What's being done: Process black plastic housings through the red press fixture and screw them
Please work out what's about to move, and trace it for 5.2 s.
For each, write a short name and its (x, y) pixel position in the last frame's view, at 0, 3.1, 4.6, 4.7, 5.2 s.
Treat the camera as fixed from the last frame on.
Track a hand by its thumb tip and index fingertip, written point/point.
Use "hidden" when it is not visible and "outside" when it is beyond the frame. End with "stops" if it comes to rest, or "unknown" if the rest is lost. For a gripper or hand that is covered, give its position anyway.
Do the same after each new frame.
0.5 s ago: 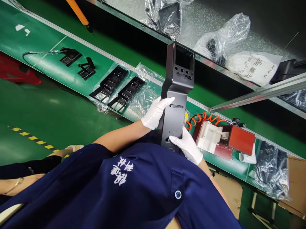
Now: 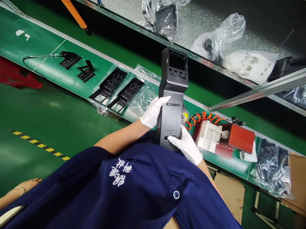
black plastic housing with window opening: (173, 99) (213, 153) (168, 116) (169, 117) (204, 163)
left hand: (170, 96)/(171, 98) (208, 152)/(220, 159) (167, 99)/(167, 94) (167, 100)/(167, 95) (210, 159)/(208, 154)
right hand: (167, 136)/(171, 124) (300, 223)/(241, 162) (172, 151)/(179, 143) (174, 150)/(184, 140) (213, 191)/(209, 178)

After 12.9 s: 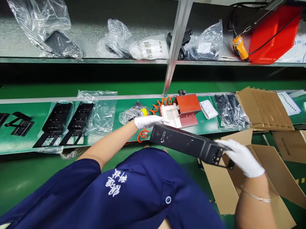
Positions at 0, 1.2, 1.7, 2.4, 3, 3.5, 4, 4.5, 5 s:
black plastic housing with window opening: (192, 145) (162, 83) (155, 82) (135, 73) (145, 76) (143, 76) (137, 76) (143, 75) (146, 74)
left hand: (168, 121)/(169, 124) (166, 118)/(168, 112) (163, 117)/(161, 112) (159, 115)/(157, 112) (164, 121)/(162, 114) (162, 122)/(159, 116) (159, 120)/(156, 112) (163, 115)/(161, 111) (167, 115)/(160, 107)
right hand: (223, 150)/(215, 142) (165, 134)/(170, 115) (170, 132)/(174, 118) (156, 136)/(171, 129) (171, 133)/(176, 121) (174, 135)/(178, 125) (155, 143)/(171, 134) (164, 139)/(177, 129) (163, 136)/(175, 129)

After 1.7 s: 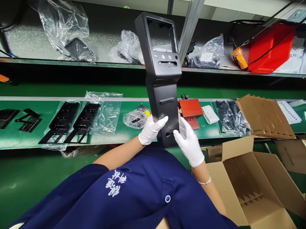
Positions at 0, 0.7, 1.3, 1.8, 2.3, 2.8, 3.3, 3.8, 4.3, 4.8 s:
black plastic housing with window opening: (163, 86) (147, 77) (156, 80) (154, 80) (149, 80) (154, 80) (157, 79) (156, 74) (159, 77) (176, 90)
right hand: (174, 132)/(178, 120) (162, 135)/(176, 129) (175, 133)/(181, 122) (178, 134)/(182, 125) (161, 141)/(176, 134) (169, 138)/(182, 129) (168, 135)/(179, 129) (169, 134)/(180, 129) (175, 134)/(180, 128) (200, 124)/(198, 117)

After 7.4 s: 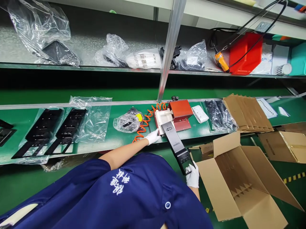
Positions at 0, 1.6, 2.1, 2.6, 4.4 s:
black plastic housing with window opening: (177, 146) (169, 129) (166, 128) stops
right hand: (189, 163)/(191, 162) (180, 144)/(181, 142) (186, 124)/(187, 124) (183, 120)/(183, 111) (182, 128)/(186, 123)

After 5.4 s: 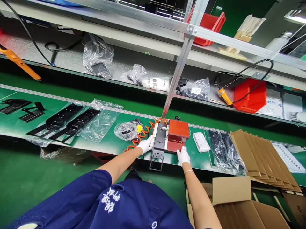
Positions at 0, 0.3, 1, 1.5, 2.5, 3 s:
black plastic housing with window opening: (159, 145) (159, 145) (157, 163) (158, 177) (142, 127) (140, 118)
left hand: (150, 148)/(152, 135) (151, 148)/(152, 135) (151, 148)/(153, 135) (146, 146)/(149, 138) (138, 126)/(144, 128) (130, 130)/(136, 126)
right hand: (178, 150)/(183, 147) (168, 159)/(170, 158) (155, 187)/(156, 183) (167, 212)/(169, 204) (139, 167)/(151, 155) (134, 162)/(151, 151)

